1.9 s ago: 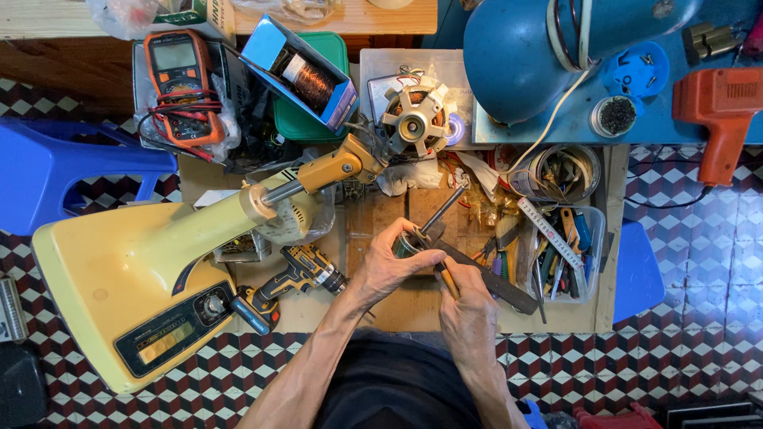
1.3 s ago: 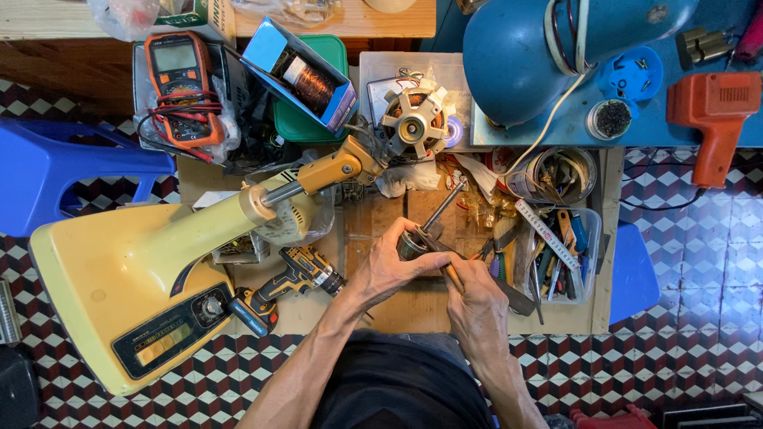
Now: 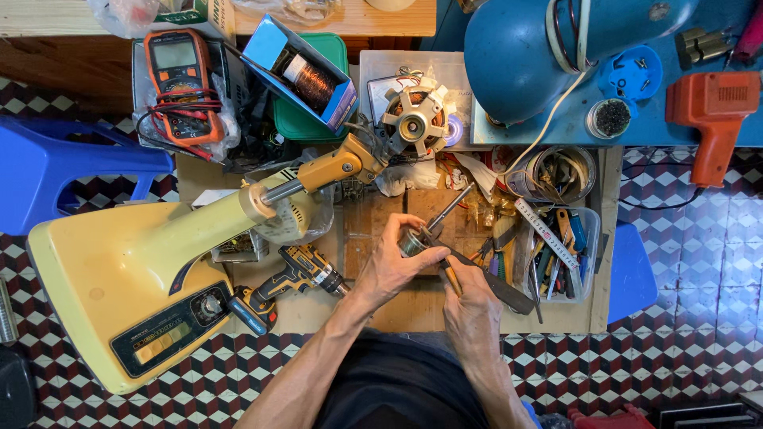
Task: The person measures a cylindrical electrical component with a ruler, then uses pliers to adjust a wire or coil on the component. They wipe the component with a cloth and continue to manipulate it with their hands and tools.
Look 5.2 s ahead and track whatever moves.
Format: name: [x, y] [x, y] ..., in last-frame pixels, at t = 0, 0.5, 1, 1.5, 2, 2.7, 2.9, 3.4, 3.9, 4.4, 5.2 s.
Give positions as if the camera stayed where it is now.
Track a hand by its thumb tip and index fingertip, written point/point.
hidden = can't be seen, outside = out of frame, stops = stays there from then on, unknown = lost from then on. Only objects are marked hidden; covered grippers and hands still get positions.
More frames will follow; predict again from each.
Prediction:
left hand: [443, 252]/[421, 226] [444, 255]/[428, 243] [445, 251]/[423, 229] [442, 255]/[427, 243] [443, 250]/[421, 225] [443, 256]/[430, 248] [448, 252]/[425, 228] [450, 258]/[434, 240] stops

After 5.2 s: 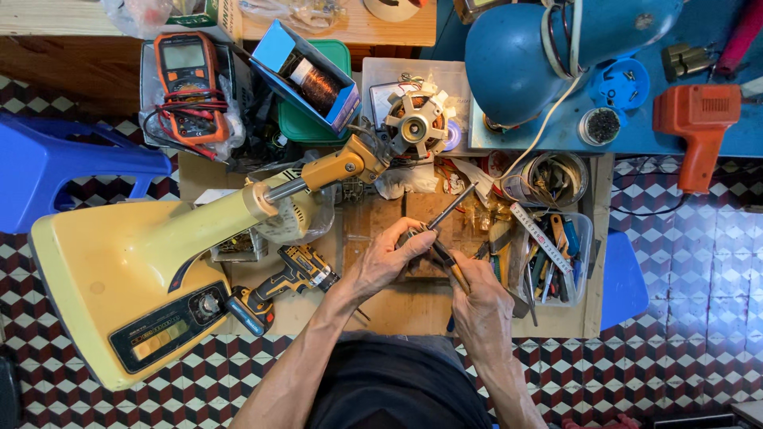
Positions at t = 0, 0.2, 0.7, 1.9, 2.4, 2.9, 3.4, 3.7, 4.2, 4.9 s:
motor rotor with steel shaft: [414, 240] [412, 244] [422, 239] [415, 223] [447, 204] [452, 202] [462, 197] [460, 191] [455, 208] [447, 214]
orange-handled needle-nose pliers: [453, 267] [450, 272] [453, 271] [473, 253] [457, 245] [456, 246] [451, 245] [456, 243] hidden hidden
left hand: [432, 241]/[429, 237] [441, 256]/[426, 245] [445, 250]/[422, 227] [431, 232]/[412, 210] [463, 216]/[450, 191] [465, 214]/[457, 185] [470, 207]/[470, 182] [469, 199]/[469, 170] [472, 218]/[461, 183] [437, 195]/[453, 199]
right hand: [453, 273]/[452, 250] [449, 277]/[449, 253] [450, 278]/[454, 254] [472, 261]/[473, 255] [459, 258]/[464, 255] [457, 259]/[464, 256] [451, 257]/[461, 249] [450, 248]/[456, 244] [484, 199]/[471, 193] [453, 213]/[461, 197]

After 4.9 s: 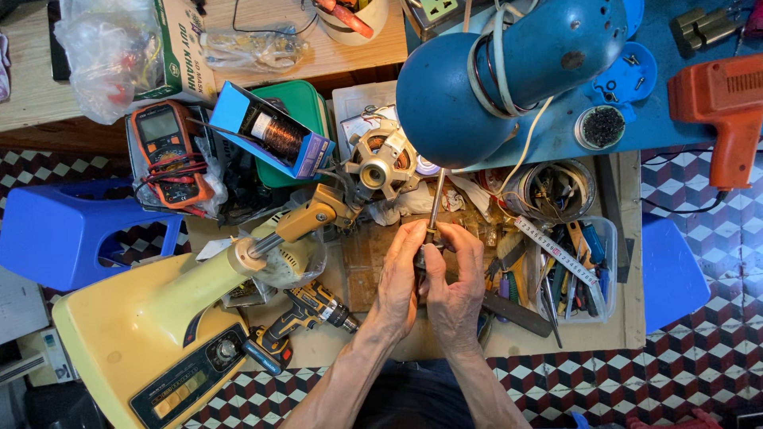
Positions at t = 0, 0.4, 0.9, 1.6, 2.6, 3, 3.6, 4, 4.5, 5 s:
motor rotor with steel shaft: [427, 250] [421, 255] [447, 261] [464, 283] [465, 301] [461, 302] [463, 300] [458, 279] [426, 253] [416, 253]
left hand: [413, 231]/[434, 230] [410, 226]/[432, 234] [431, 250]/[448, 230] [457, 310]/[455, 254] [459, 331]/[451, 266] [455, 333]/[448, 268] [460, 333]/[451, 270] [453, 303]/[446, 257] [436, 272]/[421, 235] [419, 269]/[410, 234]
right hand: [431, 250]/[440, 229] [426, 255]/[442, 234] [486, 226]/[460, 234] [526, 243]/[482, 246] [522, 247]/[478, 256] [504, 244]/[466, 258] [502, 242]/[472, 259] [501, 233]/[470, 246] [464, 237]/[467, 220] [448, 249]/[444, 230]

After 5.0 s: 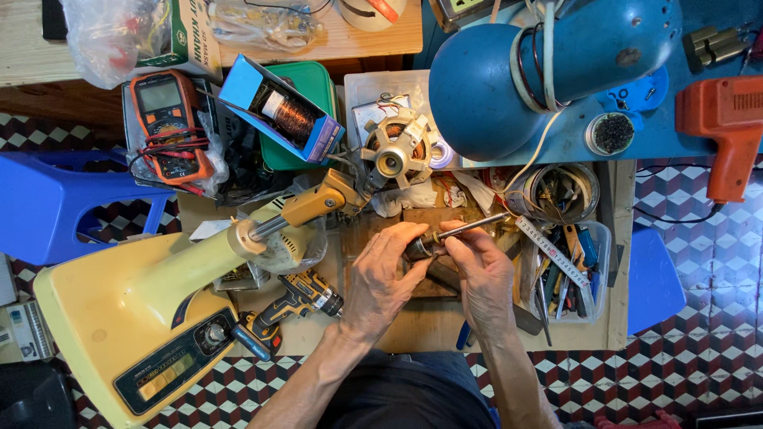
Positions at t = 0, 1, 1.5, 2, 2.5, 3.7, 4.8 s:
motor rotor with steel shaft: [423, 247] [398, 264] [352, 295] [356, 303] [369, 291] [413, 295] [419, 294]
small crumpled white cloth: [454, 197] [454, 197] [454, 197] [453, 195] [463, 201] [433, 271] [448, 301]
left hand: [427, 262]/[421, 227] [408, 277]/[396, 247] [363, 304]/[349, 282] [364, 313]/[351, 290] [379, 301]/[364, 272] [397, 282]/[419, 291] [421, 320]/[425, 282]
right hand: [454, 244]/[451, 225] [438, 261]/[433, 247] [467, 201]/[466, 198] [452, 197]/[452, 197] [474, 198]/[471, 196] [448, 275]/[437, 260] [455, 294]/[453, 283]

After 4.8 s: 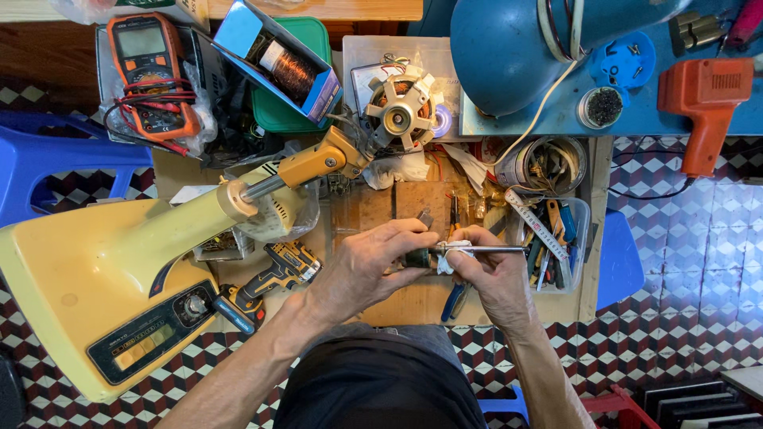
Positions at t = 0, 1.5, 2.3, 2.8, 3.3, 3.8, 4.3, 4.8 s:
motor rotor with steel shaft: [420, 253] [413, 253] [393, 246] [371, 240] [410, 233] [419, 200] [428, 181] [425, 185]
small crumpled white cloth: [451, 256] [445, 255] [432, 253] [470, 260] [501, 232] [467, 207] [481, 176] [451, 192]
left hand: [423, 275]/[430, 236] [404, 228]/[418, 225] [407, 267]/[406, 233] [383, 256]/[382, 242] [417, 244]/[428, 235] [433, 201]/[436, 194] [428, 179]/[436, 184] [421, 181]/[431, 184]
right hand: [452, 255]/[450, 246] [452, 253]/[451, 240] [441, 249]/[439, 232] [494, 270]/[485, 250] [503, 235]/[507, 220] [476, 218]/[466, 206] [485, 183]/[483, 169] [459, 194]/[459, 190]

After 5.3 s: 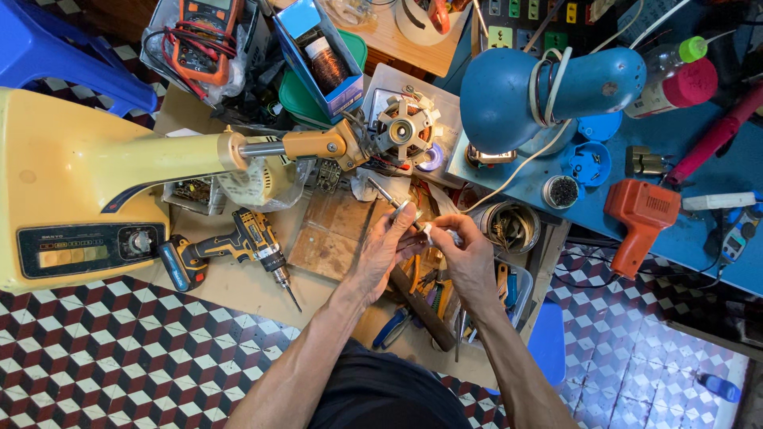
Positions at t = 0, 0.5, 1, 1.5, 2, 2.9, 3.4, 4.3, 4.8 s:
small crumpled white cloth: [432, 232] [434, 233] [436, 237] [427, 239] [425, 249] [419, 247] [418, 249] [421, 236] [422, 237]
left hand: [404, 212]/[411, 218] [408, 210]/[416, 215] [412, 215]/[420, 217] [412, 219]/[419, 222] [398, 221]/[422, 214] [401, 220]/[404, 209] [394, 222]/[404, 205] [399, 208]/[399, 191] [399, 208]/[400, 194]
right hand: [433, 232]/[434, 226] [443, 231]/[434, 228] [432, 237]/[435, 236] [430, 239]/[425, 240] [427, 241]/[417, 243] [420, 242]/[412, 244] [419, 242]/[413, 248] [425, 227]/[420, 234] [422, 226]/[419, 235]

